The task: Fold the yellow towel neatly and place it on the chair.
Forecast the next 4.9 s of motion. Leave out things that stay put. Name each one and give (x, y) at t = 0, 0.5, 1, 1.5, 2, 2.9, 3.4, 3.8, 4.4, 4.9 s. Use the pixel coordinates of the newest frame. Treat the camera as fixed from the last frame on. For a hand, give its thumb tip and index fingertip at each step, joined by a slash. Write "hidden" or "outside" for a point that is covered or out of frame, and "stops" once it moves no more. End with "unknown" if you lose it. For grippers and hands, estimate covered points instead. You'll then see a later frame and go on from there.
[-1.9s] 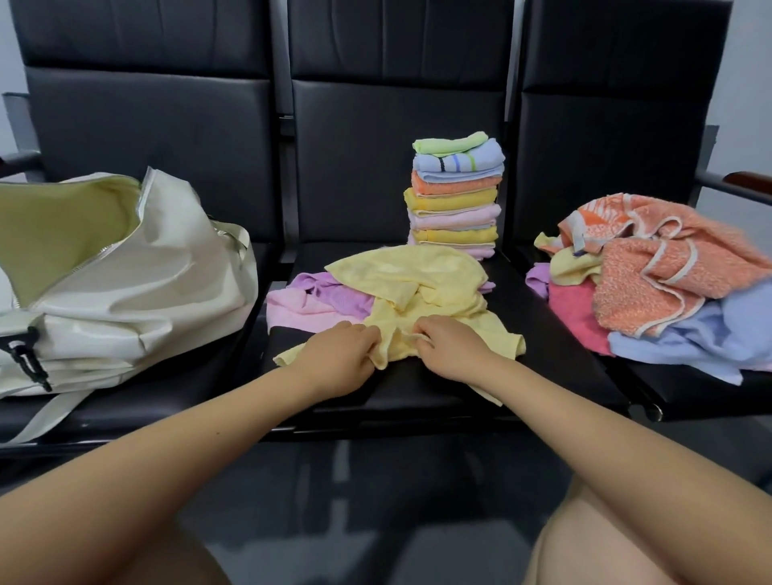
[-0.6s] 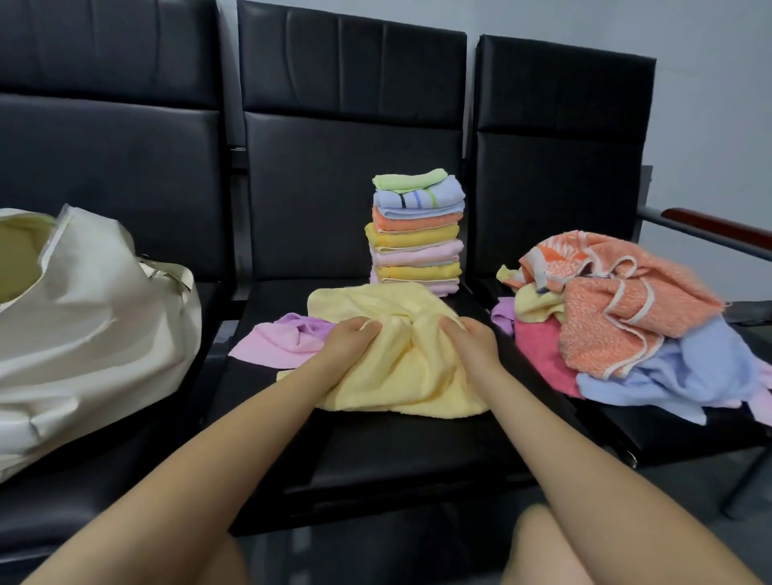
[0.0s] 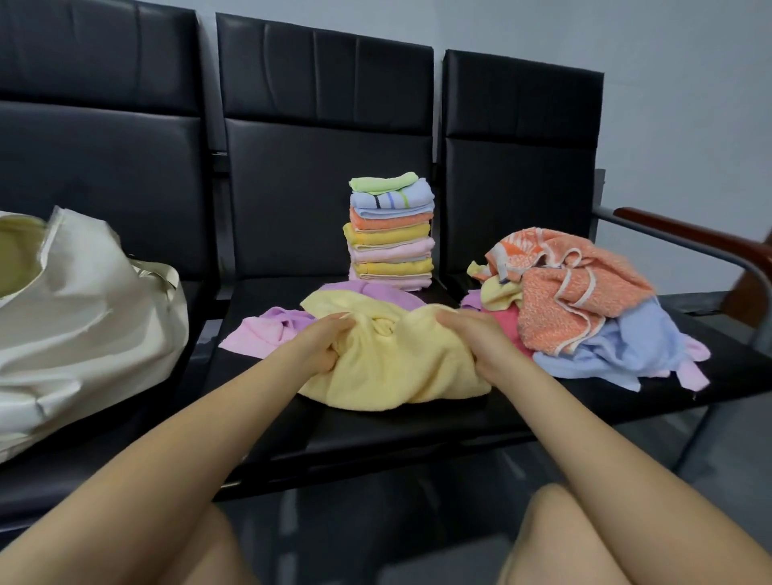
pale yellow towel: (392, 355) (377, 373) (379, 355) (369, 365) (371, 367) (375, 368) (374, 355) (372, 269) (371, 320) (347, 389)
left hand: (355, 320)/(356, 317) (303, 362)/(307, 377) (279, 306)/(275, 330) (300, 311)/(300, 333) (315, 324)/(303, 345) (311, 336)/(299, 354) (281, 307)/(269, 326) (218, 140)/(219, 149) (214, 93)/(213, 113) (251, 263)/(259, 263)
right hand: (436, 314)/(435, 319) (441, 377)/(450, 391) (472, 310)/(459, 313) (422, 331)/(426, 338) (413, 337)/(416, 344) (448, 342)/(461, 351) (461, 314)/(463, 324) (491, 164)/(484, 162) (481, 131)/(478, 131) (420, 270)/(417, 268)

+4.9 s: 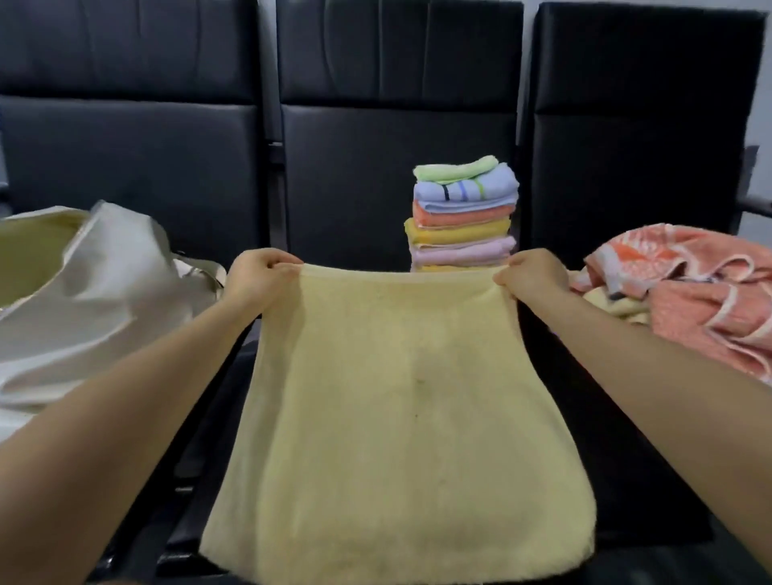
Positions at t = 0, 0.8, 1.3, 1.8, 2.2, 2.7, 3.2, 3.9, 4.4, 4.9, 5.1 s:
pale yellow towel: (401, 422) (408, 423) (402, 430) (404, 441) (406, 435) (414, 438) (400, 437) (396, 404) (398, 383) (403, 414) (402, 465)
left hand: (295, 263)/(304, 264) (387, 393)/(391, 382) (327, 464)/(310, 427) (278, 472)/(248, 411) (238, 470)/(249, 423) (236, 470)/(248, 422) (252, 491)/(256, 461) (364, 511)/(343, 487) (323, 383)/(303, 381) (244, 414)/(264, 424) (268, 464)/(243, 499)
right hand: (500, 277)/(497, 274) (516, 376)/(532, 385) (548, 451)/(545, 446) (572, 477)/(570, 475) (610, 452)/(601, 447) (614, 501)/(611, 495) outside/(430, 553) (394, 472)/(400, 459) (517, 383)/(519, 400) (559, 403)/(541, 397) (552, 470)/(566, 500)

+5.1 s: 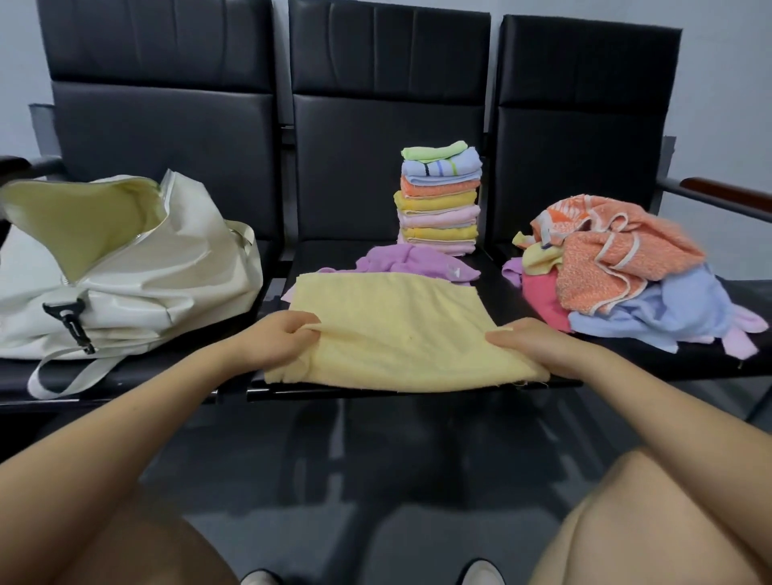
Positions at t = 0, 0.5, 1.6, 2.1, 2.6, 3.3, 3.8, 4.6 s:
pale yellow towel: (396, 332) (394, 316) (400, 308) (378, 302) (368, 306) (354, 295) (320, 301) (364, 245)
left hand: (315, 330)/(303, 345) (293, 265)/(306, 266) (409, 316)/(397, 294) (359, 282)/(371, 285) (372, 293)/(360, 258) (329, 269)/(352, 284) (302, 291)/(293, 296) (342, 229)/(362, 236)
right hand: (484, 336)/(493, 354) (487, 274)/(485, 291) (453, 300)/(478, 312) (409, 253)/(409, 244) (395, 295)/(417, 277) (366, 263)/(357, 273) (338, 295)/(347, 309) (396, 228)/(374, 234)

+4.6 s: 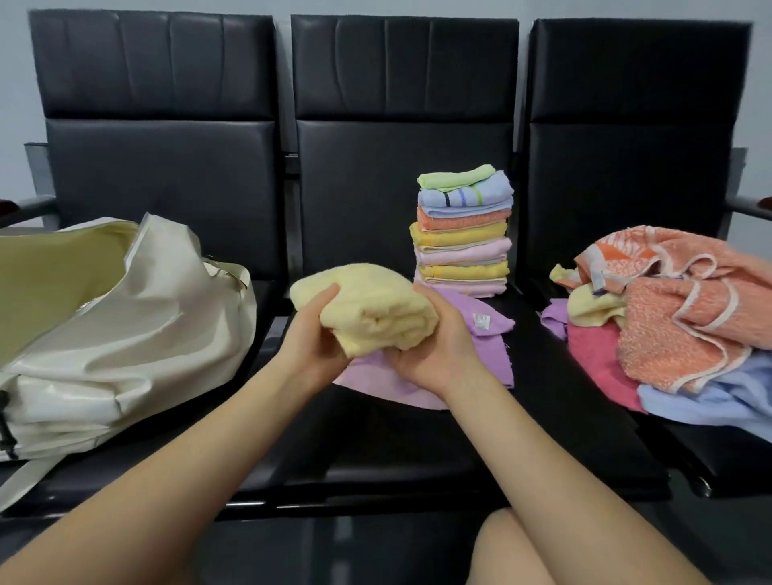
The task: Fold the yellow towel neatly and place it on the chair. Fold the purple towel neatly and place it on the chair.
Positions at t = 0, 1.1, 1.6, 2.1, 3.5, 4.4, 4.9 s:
pale yellow towel: (365, 308) (458, 176) stops
purple towel: (478, 332) (478, 332) (478, 332) (414, 330) (421, 330) (442, 381) (443, 379)
left hand: (338, 286)/(364, 291) (439, 163)/(420, 180) (391, 273)/(389, 262) (415, 358)/(399, 348) (330, 261)/(356, 276) (417, 337)/(401, 364) (370, 289)/(379, 296)
right hand: (406, 287)/(378, 293) (486, 165)/(506, 166) (459, 279)/(453, 282) (460, 337)/(457, 335) (558, 223)/(560, 251) (488, 332)/(497, 356) (491, 323)/(497, 335)

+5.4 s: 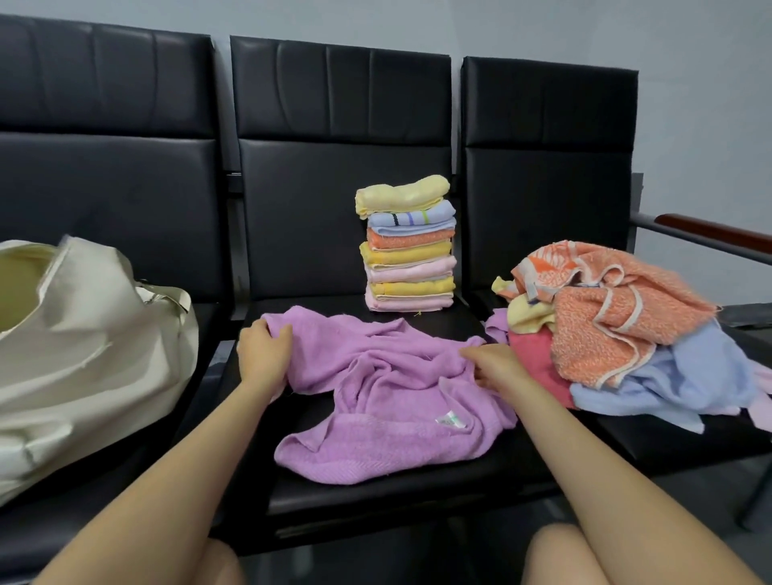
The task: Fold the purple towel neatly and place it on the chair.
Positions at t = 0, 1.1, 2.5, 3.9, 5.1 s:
purple towel: (392, 392) (387, 437) (370, 429) (390, 437) (391, 437)
left hand: (282, 327)/(276, 336) (313, 385)/(327, 387) (292, 323)/(278, 350) (307, 318)/(309, 335) (297, 324)/(288, 348)
right hand: (460, 353)/(468, 360) (470, 389)/(476, 417) (378, 317)/(396, 316) (399, 357)/(407, 353) (439, 326)/(446, 315)

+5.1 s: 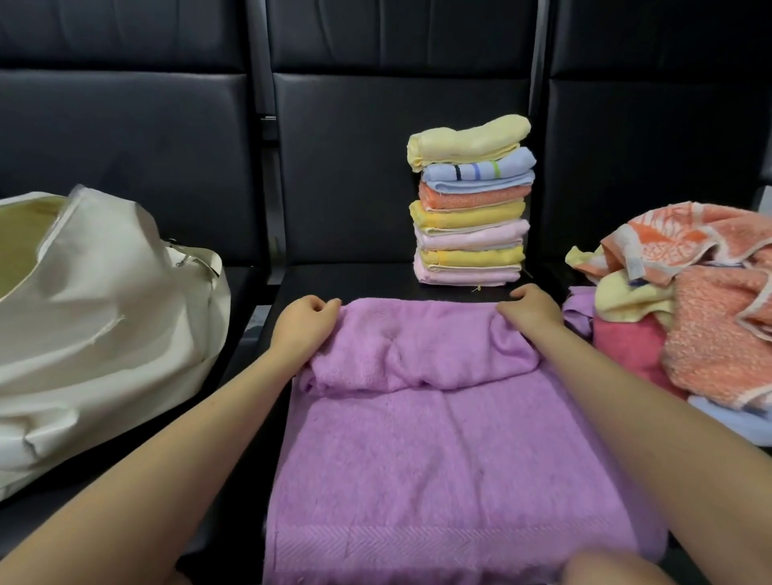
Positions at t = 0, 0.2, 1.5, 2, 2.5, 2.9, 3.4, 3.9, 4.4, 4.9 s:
purple towel: (440, 434) (439, 425) (435, 459) (452, 445) (445, 414) (439, 409) (428, 378) (425, 367) (445, 431) (428, 413)
left hand: (336, 299)/(325, 326) (356, 301)/(349, 315) (393, 548)/(390, 469) (389, 412)/(370, 413) (427, 420)/(412, 416) (400, 454)/(390, 460) (362, 368)/(334, 379) (354, 310)/(335, 338) (353, 362)/(329, 390) (350, 313)/(340, 323)
right hand: (502, 307)/(511, 294) (498, 316)/(504, 303) (445, 424)/(460, 434) (508, 463)/(536, 456) (459, 388)/(468, 375) (465, 440)/(455, 447) (511, 371)/(479, 355) (511, 329)/(525, 350) (531, 363)/(572, 384) (527, 325)/(532, 343)

